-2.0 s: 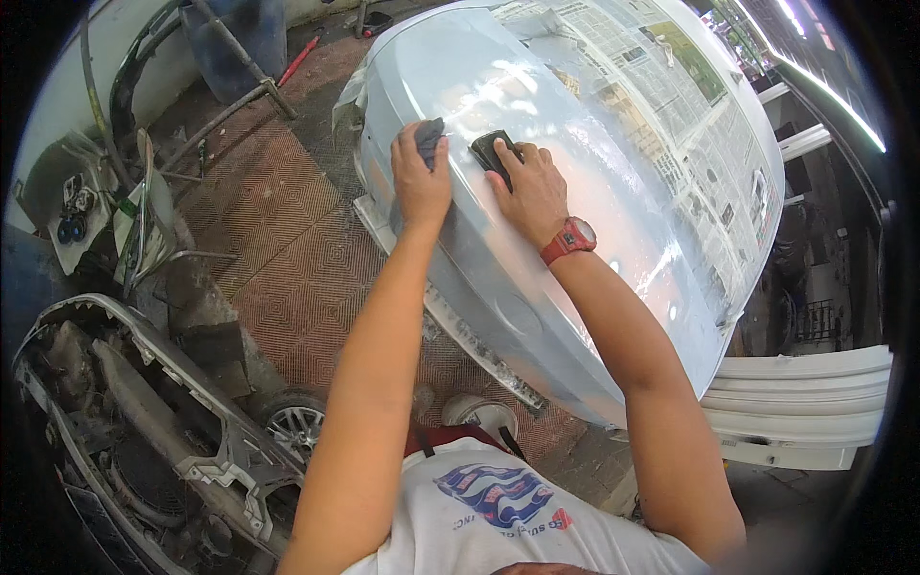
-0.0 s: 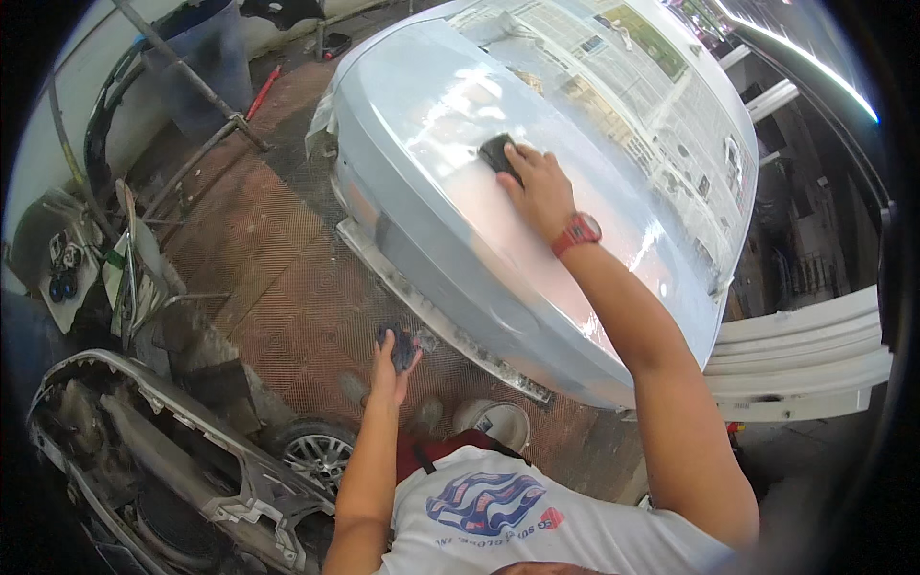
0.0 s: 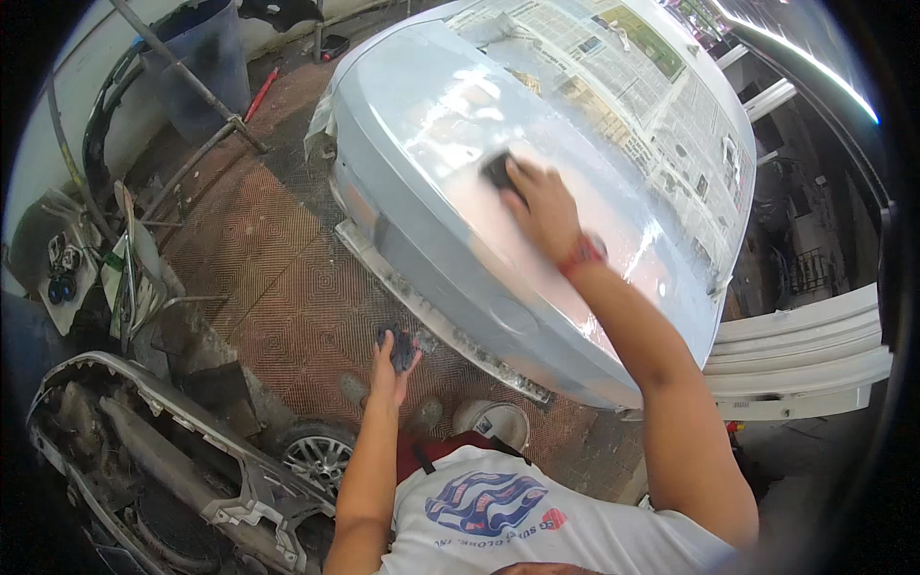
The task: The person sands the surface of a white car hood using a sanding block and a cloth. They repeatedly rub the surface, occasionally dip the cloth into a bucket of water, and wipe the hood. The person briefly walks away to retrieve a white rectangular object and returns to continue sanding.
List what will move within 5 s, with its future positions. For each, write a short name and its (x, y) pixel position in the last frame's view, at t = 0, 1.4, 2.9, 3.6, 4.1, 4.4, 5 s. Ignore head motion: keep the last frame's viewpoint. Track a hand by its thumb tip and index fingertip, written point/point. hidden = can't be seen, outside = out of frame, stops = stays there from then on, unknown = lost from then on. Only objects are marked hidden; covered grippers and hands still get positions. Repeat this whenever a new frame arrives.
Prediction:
black sanding block: (517, 190) (506, 159) (484, 225) (546, 242) (556, 288) (616, 297) (667, 329)
dark blue cloth: (398, 346) (398, 346) (398, 342) (390, 355) (449, 364) (499, 322) (533, 348)
left hand: (386, 332)/(396, 329) (391, 331)/(398, 328) (390, 327)/(397, 325) (381, 341)/(387, 337) (444, 337)/(459, 339) (519, 326)/(505, 291) (525, 358)/(561, 296)
right hand: (508, 192)/(511, 162) (495, 170)/(500, 145) (471, 236)/(468, 198) (531, 247)/(529, 215) (547, 308)/(547, 273) (620, 328)/(633, 302) (636, 348)/(656, 326)

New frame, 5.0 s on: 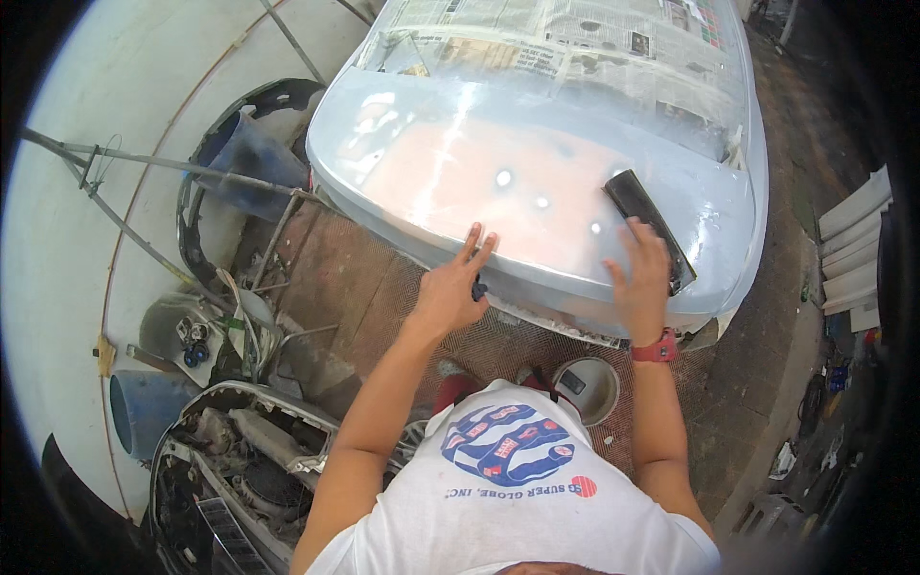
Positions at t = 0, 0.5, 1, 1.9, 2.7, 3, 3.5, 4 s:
dark blue cloth: (477, 289) (372, 308) (372, 325) (384, 294) (384, 294) (380, 300) (390, 291) (417, 304)
left hand: (477, 301)/(488, 234) (368, 287)/(351, 281) (363, 308)/(364, 308) (377, 277)/(383, 276) (379, 276)/(387, 274) (376, 283)/(384, 283) (388, 273)/(395, 273) (419, 286)/(423, 285)
right hand: (608, 262)/(623, 227) (499, 267)/(507, 208) unknown

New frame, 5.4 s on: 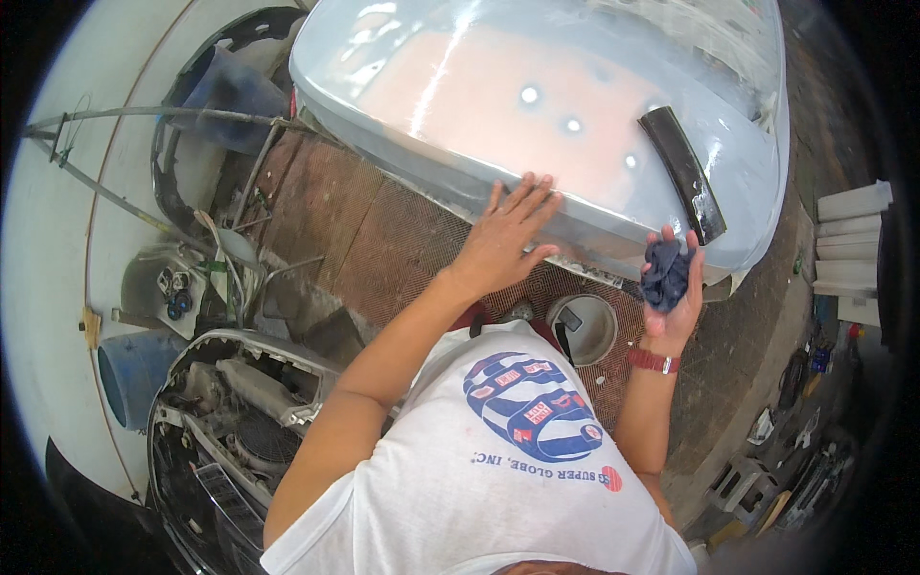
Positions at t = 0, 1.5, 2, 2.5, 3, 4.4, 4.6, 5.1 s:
black sanding block: (684, 172) (587, 402) (466, 346) (404, 191) (430, 173) (429, 168) (375, 139) (389, 136)
dark blue cloth: (666, 275) (432, 99) (442, 84) (468, 86) (491, 69) stops
left hand: (552, 247)/(563, 196) (425, 119)/(443, 114) (447, 93)/(451, 83) (468, 96)/(488, 83) (473, 89)/(515, 64) stops
right hand: (705, 257)/(688, 231) (605, 396)/(613, 404) (480, 357)/(491, 352) (412, 178)/(447, 206) (442, 158)/(480, 185) (443, 154)/(479, 178) (384, 131)/(411, 144) (393, 129)/(421, 138)

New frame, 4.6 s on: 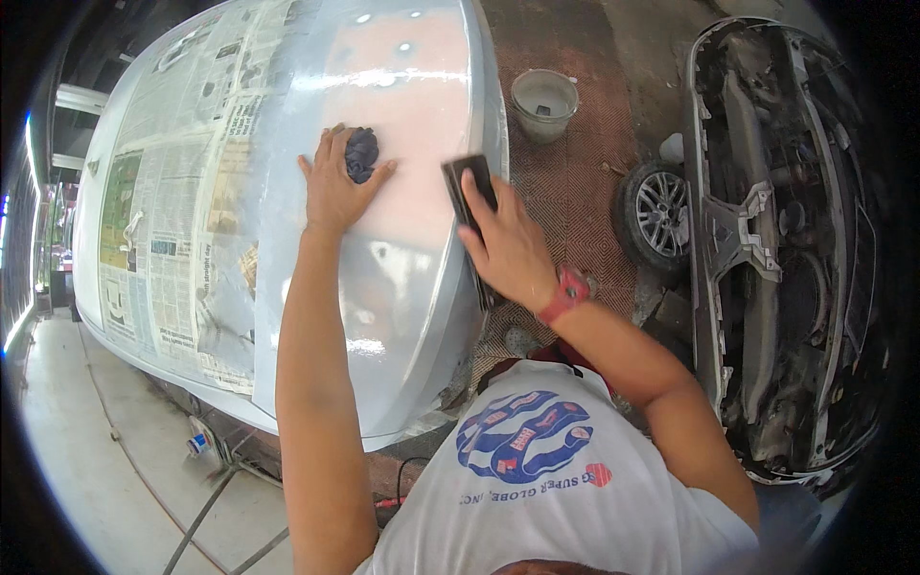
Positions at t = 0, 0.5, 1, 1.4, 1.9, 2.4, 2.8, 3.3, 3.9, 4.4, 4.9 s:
black sanding block: (477, 227) (471, 202) (491, 168) (488, 193) (499, 165) (490, 156) (477, 153) (483, 166) (477, 205) (498, 137) (508, 138)
dark blue cloth: (361, 154) (356, 157) (358, 153) (357, 153) (364, 152) (402, 127) (477, 91) (326, 167) (328, 168) (338, 160) (344, 156)
left hand: (391, 164)/(354, 130) (386, 168)/(346, 133) (390, 164)/(351, 130) (388, 163)/(347, 128) (394, 169)/(360, 127) (421, 120)/(415, 112) (485, 92)/(462, 87) (344, 162)/(328, 150) (344, 163)/(328, 152) (352, 154)/(334, 144) (357, 152)/(340, 140)
right hand: (463, 224)/(472, 170) (460, 207)/(464, 152) (477, 154)/(488, 110) (476, 175)/(489, 126) (484, 150)/(501, 109) (476, 135)/(492, 95) (457, 137)/(465, 106) (467, 154)/(479, 109) (461, 198)/(470, 144) (479, 123)/(490, 78) (495, 118)/(507, 78)

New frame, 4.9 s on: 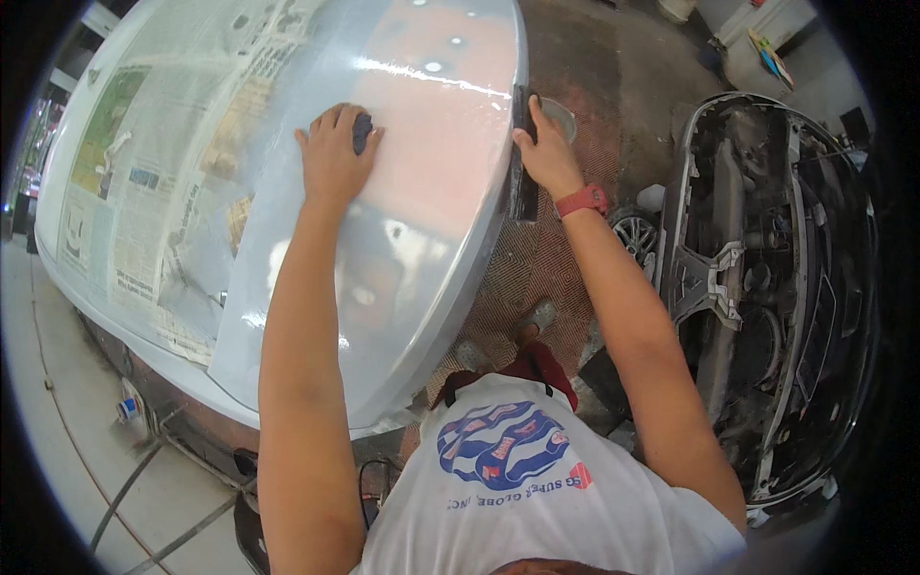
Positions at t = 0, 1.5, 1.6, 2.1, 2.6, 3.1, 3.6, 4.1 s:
black sanding block: (523, 152) (495, 206) (501, 191) (515, 157) (512, 151) (490, 170) (486, 215) (481, 220)
dark blue cloth: (361, 132) (337, 144) (338, 142) stops
left hand: (376, 132)/(361, 115) (357, 143)/(342, 126) (359, 142)/(344, 124) stops
right hand: (517, 131)/(535, 97) (481, 207)/(504, 161) (490, 181)/(512, 139) (497, 151)/(516, 112) (496, 139)/(513, 101) (480, 160)/(493, 118) (476, 208)/(486, 156) (473, 212)/(489, 162)

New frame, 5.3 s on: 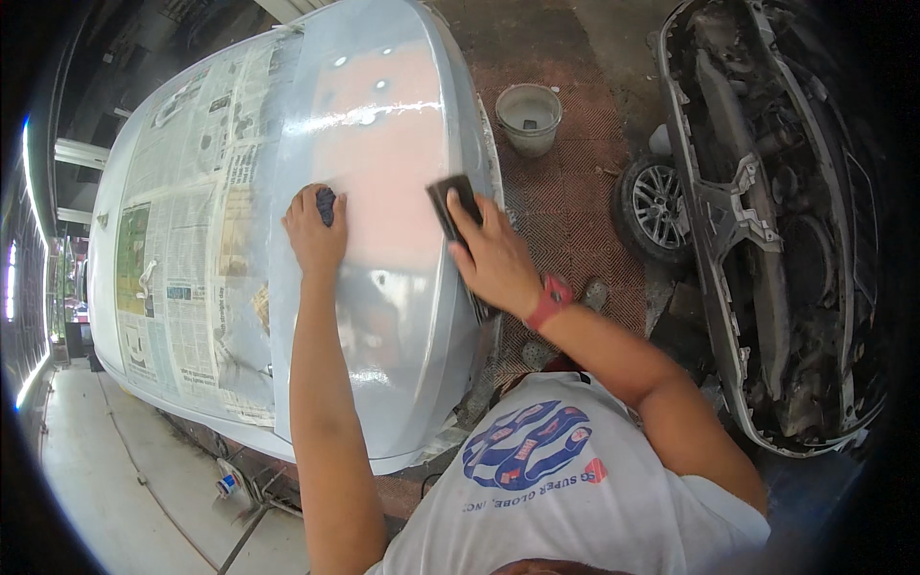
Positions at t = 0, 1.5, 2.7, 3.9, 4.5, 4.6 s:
black sanding block: (466, 241) (482, 191) (459, 229) (463, 229) (473, 155) (486, 134)
dark blue cloth: (325, 206) (323, 201) (367, 162) (331, 204) (335, 197) (340, 192)
left hand: (339, 198)/(321, 189) (339, 196)/(323, 186) (383, 150)/(377, 151) (344, 196)/(327, 187) (348, 191)/(331, 183) (351, 187)/(334, 178)
right hand: (454, 227)/(458, 178) (468, 186)/(482, 145) (453, 232)/(446, 181) (453, 220)/(454, 168) (460, 146)/(459, 101) (467, 123)/(469, 83)

